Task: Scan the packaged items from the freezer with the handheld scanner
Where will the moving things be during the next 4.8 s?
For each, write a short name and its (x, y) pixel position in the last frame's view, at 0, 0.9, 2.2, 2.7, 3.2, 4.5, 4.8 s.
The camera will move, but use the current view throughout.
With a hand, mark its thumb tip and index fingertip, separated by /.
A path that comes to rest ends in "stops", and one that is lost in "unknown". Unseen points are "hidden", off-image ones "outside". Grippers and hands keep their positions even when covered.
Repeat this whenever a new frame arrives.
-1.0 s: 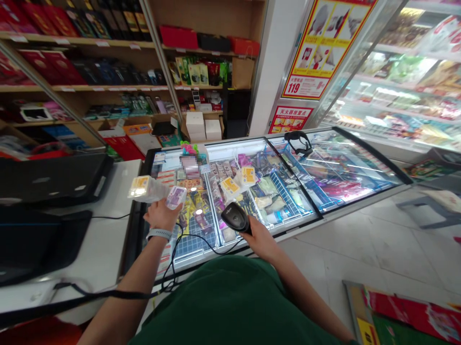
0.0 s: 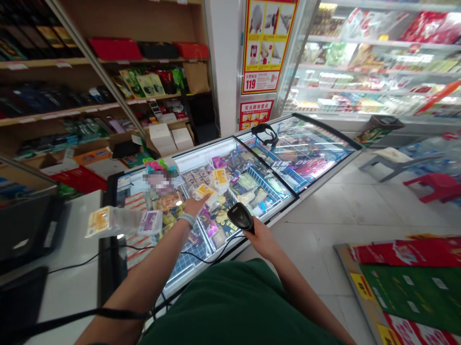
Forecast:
black handheld barcode scanner: (241, 217) (230, 221) (206, 227) (209, 226) (210, 224) (240, 217) (229, 216)
clear packet with yellow label: (205, 193) (192, 201) (178, 218) (160, 220) (143, 221) stops
clear packet with blue label: hidden (204, 195) (204, 195) (204, 195) (204, 195) (200, 195) (186, 204)
left hand: (208, 193)/(203, 194) (188, 208)/(189, 212) (168, 226)/(169, 229) unknown
right hand: (246, 232)/(245, 223) (239, 235)/(237, 228) (217, 240)/(214, 231) (220, 240)/(218, 231) (221, 238)/(219, 230) (245, 231)/(244, 222) (235, 231)/(234, 223)

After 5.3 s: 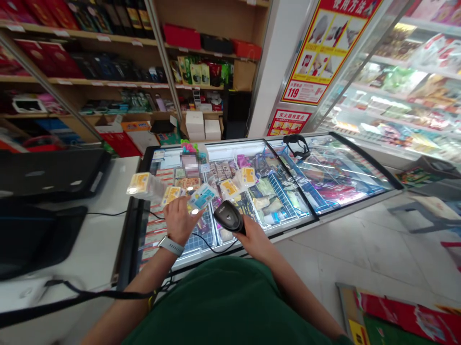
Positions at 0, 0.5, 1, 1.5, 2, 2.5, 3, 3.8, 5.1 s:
black handheld barcode scanner: (228, 217) (226, 218) (226, 217) (227, 220) (234, 219) (253, 220) (263, 222) (247, 216) (222, 222)
clear packet with blue label: (203, 197) (200, 199) (189, 197) (169, 196) stops
clear packet with yellow label: (229, 189) (229, 189) (229, 189) (229, 189) (229, 189) (229, 189) (229, 189) (213, 201) (197, 206)
left hand: (203, 208)/(190, 198) (200, 210)/(188, 199) (191, 208)/(176, 201) (173, 203)/(159, 203) (175, 206)/(164, 199) (216, 193)/(225, 182) (232, 185)/(234, 180) (209, 211)/(204, 199) (197, 219)/(184, 209)
right hand: (236, 233)/(234, 223) (234, 235)/(232, 224) (234, 234)/(232, 224) (235, 236)/(234, 228) (239, 236)/(240, 228) (257, 237)/(257, 228) (265, 239)/(265, 229) (252, 232)/(251, 223) (231, 238)/(229, 228)

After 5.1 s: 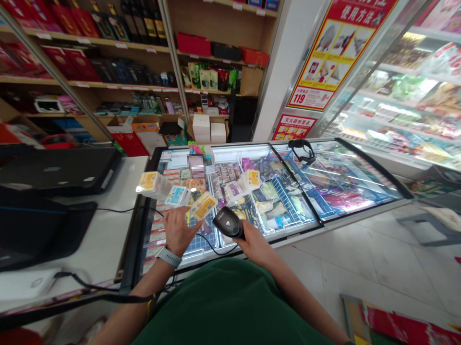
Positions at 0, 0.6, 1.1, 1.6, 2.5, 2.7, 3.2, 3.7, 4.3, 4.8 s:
black handheld barcode scanner: (228, 222) (229, 224) (237, 222) (255, 225) (255, 225) (251, 223) (232, 224) stops
clear packet with yellow label: (202, 206) (174, 196) stops
clear packet with yellow label: (253, 178) (253, 178) (253, 178) (253, 178) (231, 187) (219, 195) (206, 205) (206, 205) (202, 203) (170, 196)
left hand: (202, 219)/(190, 209) (179, 206)/(163, 204) (189, 204)/(172, 194) unknown
right hand: (236, 239)/(234, 229) (236, 240)/(235, 230) (243, 238)/(243, 230) (259, 243)/(260, 236) (260, 242)/(260, 232) (255, 240)/(255, 230) (241, 241)/(238, 230) stops

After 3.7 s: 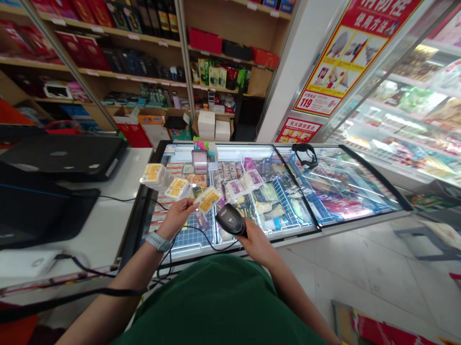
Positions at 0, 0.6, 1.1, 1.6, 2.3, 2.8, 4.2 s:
black handheld barcode scanner: (230, 219) (232, 217) (232, 219) (234, 218) (250, 221) (263, 227) (235, 215)
clear packet with yellow label: (208, 200) (204, 198) (173, 189) stops
clear packet with purple label: (234, 189) (234, 189) (234, 189) (234, 189) (234, 189) (234, 189) (211, 192)
left hand: (201, 204)/(198, 207) (197, 203)/(195, 206) (170, 195)/(167, 199) (160, 195)/(167, 205) (177, 198)/(179, 203) (234, 184)/(242, 174) (208, 204)/(199, 191)
right hand: (238, 236)/(237, 227) (238, 233)/(236, 223) (239, 235)/(237, 225) (241, 234)/(241, 226) (256, 238)/(256, 231) (266, 243)/(266, 235) (242, 234)/(241, 223)

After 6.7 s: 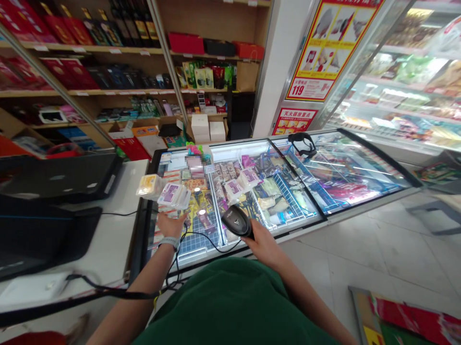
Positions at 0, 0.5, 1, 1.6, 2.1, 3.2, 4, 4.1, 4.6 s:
black handheld barcode scanner: (236, 220) (242, 224) (246, 223) (262, 227) (262, 225) (226, 221) (225, 222) (225, 222) (229, 221)
clear packet with purple label: (250, 176) (250, 176) (250, 176) (250, 176) (248, 174) (199, 201) (199, 202) (199, 202) (164, 190)
right hand: (244, 237)/(243, 229) (249, 241)/(248, 234) (253, 240)/(252, 231) (266, 245)/(266, 235) (266, 244)/(266, 232) (236, 239)/(233, 228) (234, 239)/(233, 229) (234, 239)/(232, 229) (238, 237)/(236, 228)

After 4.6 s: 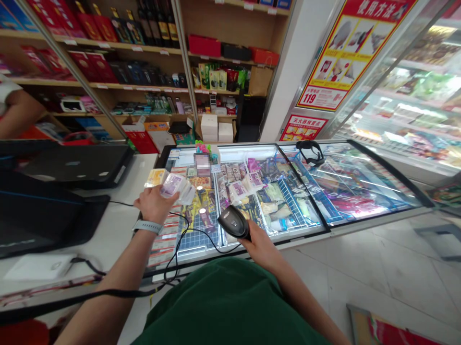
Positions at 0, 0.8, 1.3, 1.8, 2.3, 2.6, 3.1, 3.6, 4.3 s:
black handheld barcode scanner: (233, 221) (250, 226) (260, 233) (253, 227) (237, 222) (232, 224) (233, 223) (233, 224) (239, 222)
clear packet with purple label: (238, 190) (238, 190) (238, 190) (231, 196) (208, 199) (206, 203) (208, 202) (174, 185) (175, 183)
left hand: (178, 192)/(164, 187) (221, 195)/(227, 184) (242, 189)/(245, 183) (226, 202)/(228, 189) (208, 209)/(198, 196) (207, 212)/(197, 200) (209, 212)/(198, 199) (179, 193)/(163, 186) (196, 194)/(186, 183)
right hand: (241, 239)/(239, 229) (255, 243)/(255, 234) (263, 252)/(263, 242) (258, 244)/(257, 236) (244, 240)/(242, 229) (240, 242)/(238, 231) (239, 240)/(237, 229) (240, 240)/(238, 231) (245, 239)/(244, 229)

